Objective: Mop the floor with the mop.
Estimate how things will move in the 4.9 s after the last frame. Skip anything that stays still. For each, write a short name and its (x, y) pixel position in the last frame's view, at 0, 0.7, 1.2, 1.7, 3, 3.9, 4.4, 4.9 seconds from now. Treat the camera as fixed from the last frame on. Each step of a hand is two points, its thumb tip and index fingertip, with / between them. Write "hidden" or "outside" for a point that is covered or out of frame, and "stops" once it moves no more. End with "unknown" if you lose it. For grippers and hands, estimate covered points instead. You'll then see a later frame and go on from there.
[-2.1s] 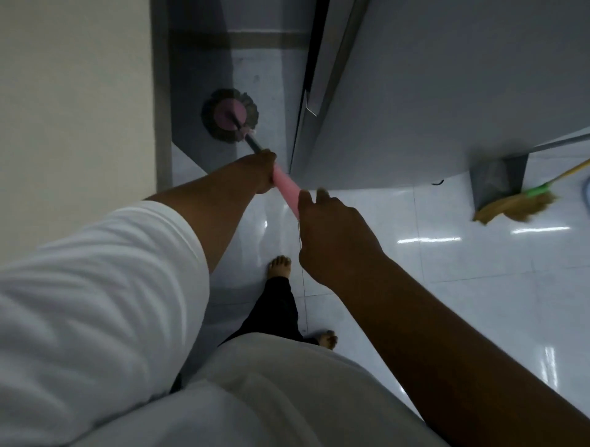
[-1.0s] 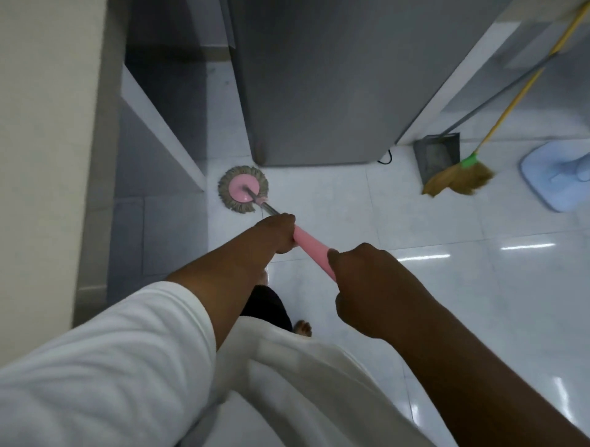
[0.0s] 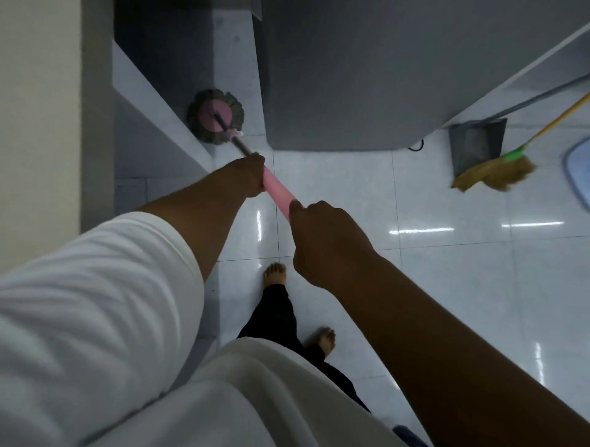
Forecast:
pink spin mop: (265, 174) (366, 313) (364, 323) (318, 328) (177, 211) (320, 234) (211, 225) (152, 229)
left hand: (261, 185)/(257, 161) (344, 292)/(336, 273) (353, 304)/(347, 287) (311, 303)/(301, 300) (190, 208)/(175, 196) (319, 229)/(301, 222) (231, 223)/(219, 215) (172, 227)/(150, 217)
right hand: (297, 231)/(294, 209) (442, 424)/(433, 397) outside/(445, 417) (419, 432)/(403, 409) (231, 237)/(211, 214) (436, 254)/(408, 240) (286, 242)/(260, 224) (205, 249)/(188, 230)

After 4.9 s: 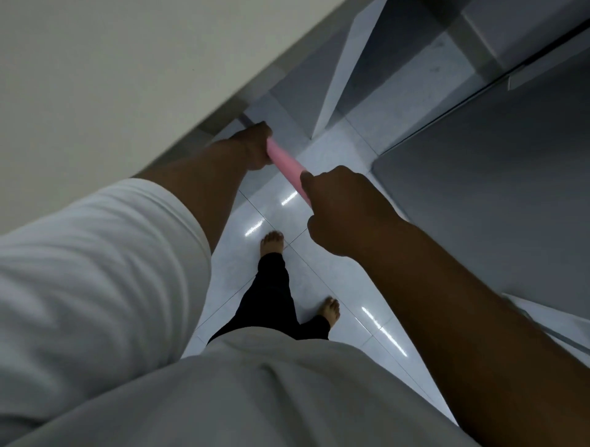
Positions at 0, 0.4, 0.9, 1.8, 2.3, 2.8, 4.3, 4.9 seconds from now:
pink spin mop: (270, 145) (323, 226) (364, 303) (245, 147) (303, 239) (370, 369) (265, 287) (348, 397)
left hand: (274, 154)/(265, 129) (313, 224)/(307, 203) (355, 287)/(344, 267) (255, 151)/(245, 141) (299, 233)/(286, 209) (355, 331)/(339, 301) (269, 271)/(255, 245) (344, 360)/(327, 334)
right hand: (306, 211)/(308, 182) (395, 314)/(385, 283) (469, 438)/(448, 396) (291, 210)/(290, 186) (365, 323)/(357, 298) outside (323, 383)/(314, 358) outside

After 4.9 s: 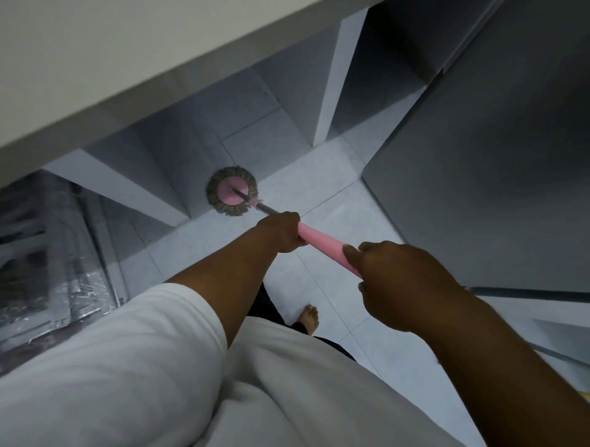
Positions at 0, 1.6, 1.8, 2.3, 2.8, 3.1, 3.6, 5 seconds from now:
pink spin mop: (301, 229) (233, 217) (250, 257) (223, 230) (163, 157) (151, 145) (188, 216) (128, 345)
left hand: (306, 240)/(296, 224) (239, 227)/(234, 208) (257, 264)/(252, 248) (242, 237)/(237, 225) (187, 170)/(185, 160) (173, 156)/(175, 147) (206, 224)/(204, 210) (167, 333)/(164, 315)
right hand: (360, 278)/(349, 255) (255, 257)/(252, 240) (286, 314)/(277, 293) (260, 279)/(254, 262) (170, 180)/(167, 161) (158, 168)/(160, 157) (194, 258)/(193, 243) (134, 435)/(135, 403)

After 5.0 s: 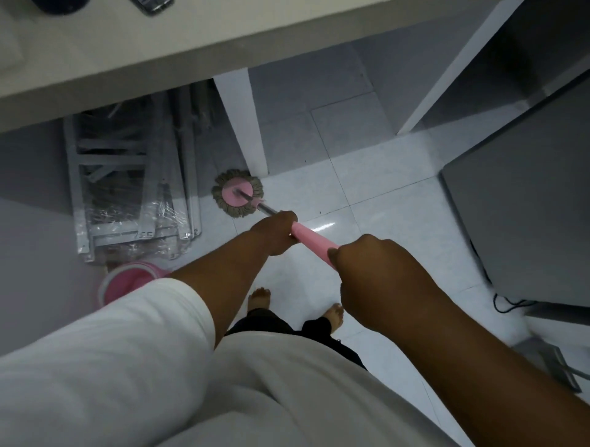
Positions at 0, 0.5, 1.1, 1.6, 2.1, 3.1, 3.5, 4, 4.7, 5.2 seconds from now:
pink spin mop: (295, 229) (236, 207) (230, 216) (271, 307) (322, 359) (341, 294) (378, 370) (362, 281) (345, 233) (385, 356)
left hand: (301, 240)/(296, 226) (234, 209)/(236, 192) (244, 217)/(239, 209) (274, 294)/(272, 280) (313, 337)/(310, 320) (335, 275)/(332, 263) (374, 351)/(361, 337) (352, 278)/(359, 267) (339, 229)/(342, 220) (379, 331)/(374, 333)

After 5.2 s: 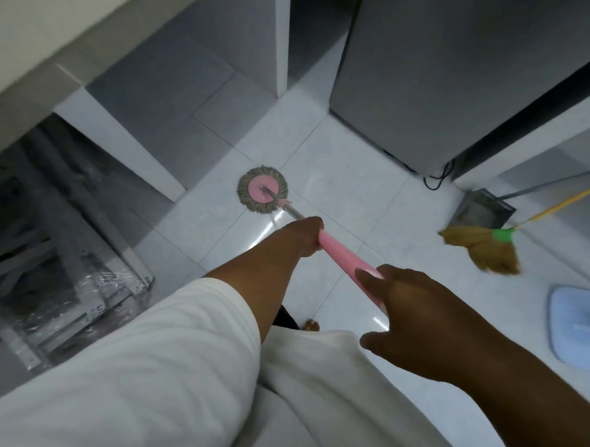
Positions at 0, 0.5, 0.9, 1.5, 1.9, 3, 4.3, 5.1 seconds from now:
pink spin mop: (322, 236) (307, 186) (270, 109) (283, 174) (273, 177) (249, 116) (272, 63) (218, 183)
left hand: (320, 230)/(319, 236) (306, 200)/(305, 195) (275, 130)/(274, 126) (280, 188)/(285, 179) (275, 196)/(282, 188) (254, 131)/(263, 127) (275, 91)/(286, 88) (229, 201)/(245, 195)
right hand: (350, 324)/(348, 267) (348, 236)/(336, 198) (293, 133)/(291, 105) (298, 211)/(298, 174) (269, 220)/(279, 189) (229, 140)/(244, 115) (244, 69)/(259, 62) (150, 216)/(183, 191)

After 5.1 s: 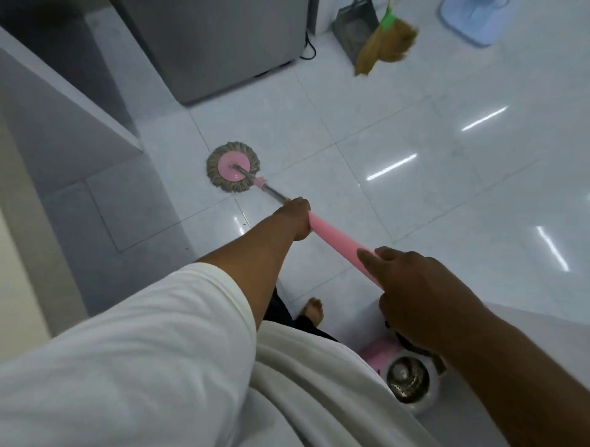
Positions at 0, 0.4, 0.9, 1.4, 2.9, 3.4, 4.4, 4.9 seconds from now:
pink spin mop: (312, 219) (326, 222) (266, 135) (266, 127) (273, 92) (301, 136) (338, 154) (300, 84)
left hand: (308, 226)/(303, 209) (324, 231)/(320, 217) (272, 158)/(276, 145) (263, 146)/(266, 134) (272, 119)/(277, 108) (287, 152)/(293, 136) (327, 176)/(329, 164) (290, 110)/(296, 99)
right hand: (376, 280)/(350, 242) (397, 290)/(372, 249) (307, 171)/(298, 142) (298, 157)/(292, 133) (298, 113)/(295, 97) (328, 166)/(325, 145) (393, 194)/(378, 166) (324, 102)/(324, 83)

